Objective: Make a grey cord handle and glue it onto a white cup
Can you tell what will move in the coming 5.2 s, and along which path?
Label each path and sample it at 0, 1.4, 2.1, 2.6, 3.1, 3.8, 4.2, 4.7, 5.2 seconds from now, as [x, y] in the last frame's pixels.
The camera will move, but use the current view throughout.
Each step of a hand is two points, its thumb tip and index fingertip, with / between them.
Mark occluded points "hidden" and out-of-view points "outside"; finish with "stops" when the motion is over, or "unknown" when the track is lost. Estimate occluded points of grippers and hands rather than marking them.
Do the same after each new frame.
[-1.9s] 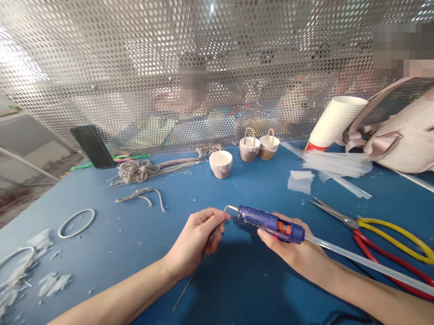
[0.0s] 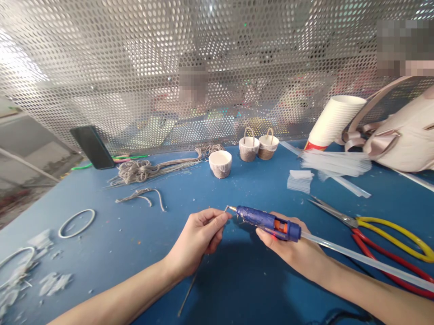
blue hot glue gun: [269, 223] [268, 226] [271, 225] [272, 225] [269, 228] [269, 224] [268, 203] [271, 186] [275, 185]
grey cord piece: [202, 258] [198, 262] [197, 263] [197, 263] [197, 263] [200, 258] [200, 257] [183, 265] [184, 289]
left hand: [230, 213]/[229, 223] [231, 215]/[231, 223] [229, 213]/[229, 223] [228, 214]/[228, 222] [228, 213]/[228, 223] [229, 212]/[229, 222] [224, 207]/[229, 214] [213, 217]/[210, 221] [214, 241]/[211, 246]
right hand: [260, 230]/[262, 237] [259, 231]/[265, 243] [261, 231]/[266, 242] [259, 231]/[266, 242] [258, 232]/[266, 244] [259, 229]/[266, 240] [262, 211]/[268, 226] [266, 193]/[268, 195] [279, 202]/[278, 195]

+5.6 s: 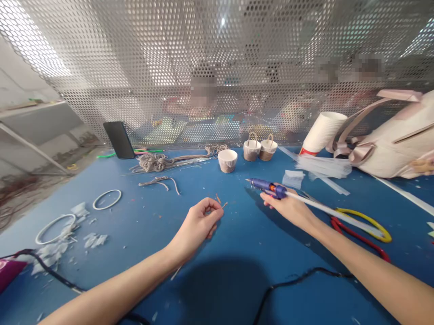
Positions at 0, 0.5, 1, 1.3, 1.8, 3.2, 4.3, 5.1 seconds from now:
blue hot glue gun: [269, 188] [270, 226] [269, 224] [270, 225] [268, 221] [270, 224] [266, 177] [269, 181]
grey cord piece: [198, 242] [200, 246] [200, 245] [200, 246] [201, 245] [201, 245] [199, 236] [196, 252]
left hand: [225, 209]/[220, 214] [226, 211]/[222, 216] [226, 211]/[222, 216] [227, 212]/[223, 217] [227, 210]/[223, 217] [228, 213]/[222, 216] [219, 199]/[215, 207] [229, 206]/[220, 210]
right hand: [262, 195]/[266, 199] [260, 231]/[268, 241] [259, 229]/[269, 239] [259, 229]/[268, 239] [259, 228]/[270, 238] [259, 227]/[267, 237] [265, 184]/[268, 189] [218, 235]/[212, 236]

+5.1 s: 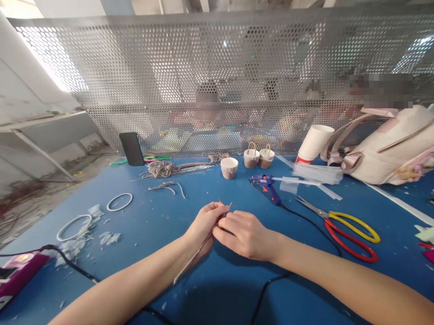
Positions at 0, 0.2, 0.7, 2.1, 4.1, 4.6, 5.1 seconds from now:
grey cord piece: [202, 246] [207, 239] [260, 167] [247, 174] [291, 197] [306, 178] [320, 163]
white cup wrapped in grey cord: [229, 168] [229, 168] [230, 166] [231, 210] stops
left hand: [231, 206]/[224, 210] [235, 203]/[227, 210] [227, 172]/[221, 158] [201, 197]/[194, 199] [132, 249]/[141, 244] [145, 244]/[143, 241] [129, 244]/[136, 255]
right hand: [222, 230]/[216, 231] [224, 224]/[221, 229] [257, 171]/[262, 173] [246, 183]/[251, 183] [278, 185]/[296, 201] [293, 182]/[322, 194] [313, 166]/[333, 175]

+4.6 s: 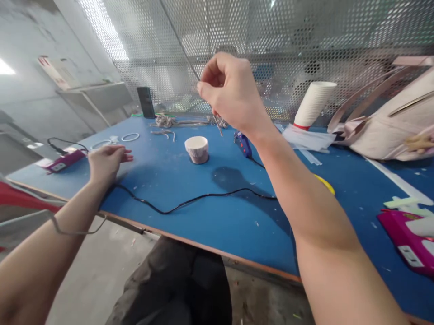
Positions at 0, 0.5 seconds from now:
grey cord piece: [195, 72] [215, 65]
left hand: [126, 151]/[126, 149] [115, 146]/[118, 153]
right hand: [199, 87]/[209, 89] [219, 74]/[227, 78]

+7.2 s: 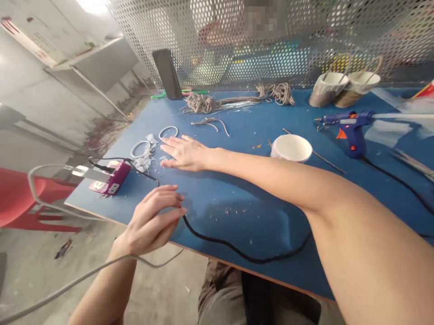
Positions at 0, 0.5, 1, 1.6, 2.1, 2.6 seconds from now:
grey cord piece: [315, 152] [315, 152] [315, 152] [304, 148] [324, 133] [315, 121]
left hand: [171, 215]/[185, 218] [171, 220]/[188, 220] [210, 139]/[204, 157] [272, 160]/[287, 123] [262, 132]/[278, 107] [273, 109]/[286, 102]
right hand: [170, 176]/[161, 162] [172, 170]/[176, 168] [302, 191]/[284, 187] [314, 149]/[308, 149] [328, 141]/[334, 132] [327, 106]/[331, 108]

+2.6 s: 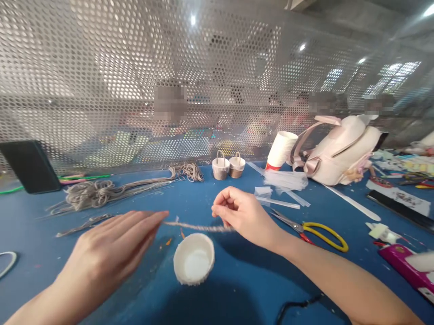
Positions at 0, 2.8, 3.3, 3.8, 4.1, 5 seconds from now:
grey cord piece: [207, 228] [139, 223] [178, 222] [218, 233] [208, 224] [196, 218]
left hand: [155, 235]/[171, 222] [99, 281]/[103, 279] [131, 274]/[145, 262] [175, 261]/[190, 255] [183, 237]/[194, 245] [181, 244]/[180, 245]

